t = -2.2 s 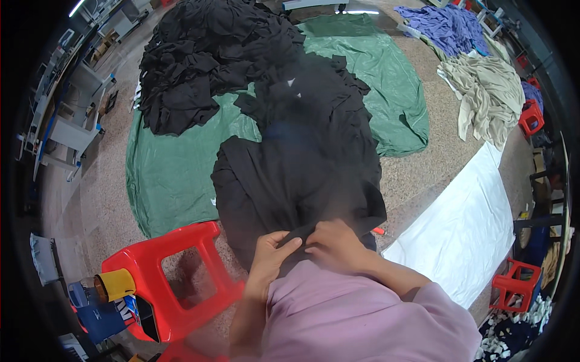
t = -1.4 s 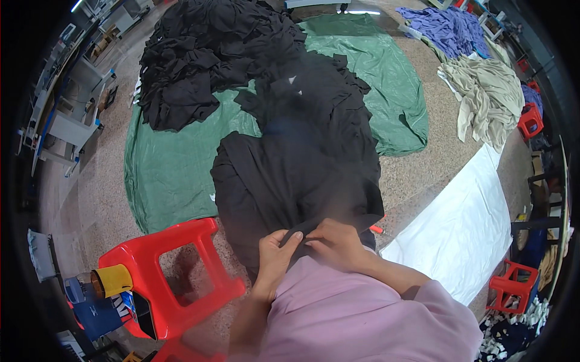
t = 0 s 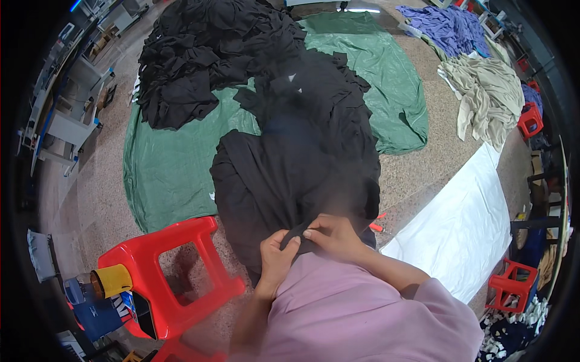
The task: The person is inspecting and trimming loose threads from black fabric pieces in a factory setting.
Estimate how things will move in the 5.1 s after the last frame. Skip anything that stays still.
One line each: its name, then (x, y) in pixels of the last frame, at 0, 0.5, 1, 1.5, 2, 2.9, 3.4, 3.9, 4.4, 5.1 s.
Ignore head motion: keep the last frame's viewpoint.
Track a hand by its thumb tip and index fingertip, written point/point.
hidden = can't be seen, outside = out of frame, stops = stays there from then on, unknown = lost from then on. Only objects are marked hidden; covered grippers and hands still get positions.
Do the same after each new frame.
black garment: (292, 192) (293, 193) (294, 194) (294, 195) (294, 196) (293, 197) (302, 210) (257, 60) (154, 15) hidden
black garment: hidden hidden hidden hidden hidden hidden hidden (285, 192) (285, 192) (311, 171)
left hand: (298, 238)/(300, 241) (310, 238)/(308, 237) (311, 230)/(312, 235) (309, 234)/(311, 234) (310, 237)/(313, 239) (309, 245)/(308, 242) (317, 252)/(304, 192) (151, 138)/(151, 119) (240, 170)/(236, 167) (307, 160)/(303, 155)
right hand: (308, 233)/(308, 231) (304, 262)/(304, 257) (314, 247)/(322, 237) (322, 242)/(322, 237) (321, 243)/(320, 236) (321, 240)/(319, 236) (387, 263)/(382, 253) (386, 7)/outside (306, 124)/(301, 120) (334, 119)/(328, 110)

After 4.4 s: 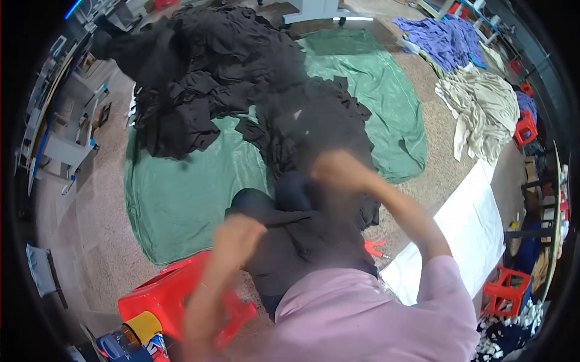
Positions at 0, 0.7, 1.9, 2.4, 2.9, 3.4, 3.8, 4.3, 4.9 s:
black garment: (304, 244) (326, 231) (312, 233) (305, 234) stops
left hand: (259, 229)/(255, 224) (320, 214)/(316, 207) (305, 199)/(307, 202) (306, 221)/(308, 222) (304, 225)/(307, 227) (307, 233)/(305, 232) (308, 238)/(308, 234) (299, 232)/(302, 235) (298, 229)/(305, 242)
right hand: (317, 176)/(312, 172) (344, 172)/(340, 167) (325, 228)/(327, 220) (319, 227)/(318, 219) (320, 234)/(316, 226) (318, 237)/(315, 230) (318, 233)/(316, 229) (312, 239)/(311, 236) (304, 260)/(299, 253)

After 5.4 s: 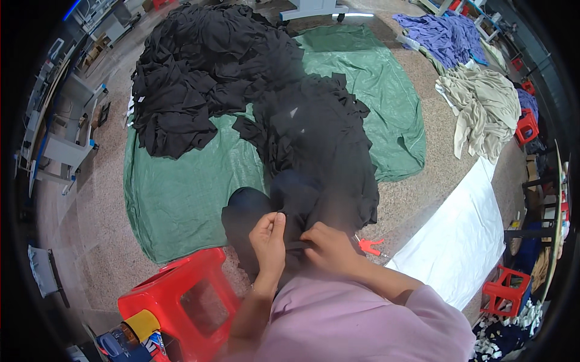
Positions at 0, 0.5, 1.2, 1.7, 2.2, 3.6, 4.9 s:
black garment: (295, 233) (291, 236) (313, 226) (308, 226) (312, 227) (298, 227) (303, 230)
red-handled scissors: (368, 246) (368, 246) (368, 246) (368, 246) (370, 266) (363, 250) (373, 245)
left hand: (279, 213)/(283, 214) (284, 223)/(288, 222) (272, 217)/(282, 214) (280, 233)/(282, 229) (301, 227)/(300, 223) (292, 215)/(292, 212) (288, 213)/(289, 212)
right hand: (307, 249)/(304, 237) (306, 228)/(305, 226) (408, 206)/(408, 204) (360, 255)/(362, 241) (367, 267)/(368, 258) (353, 261)/(359, 249) (338, 242)/(346, 225)

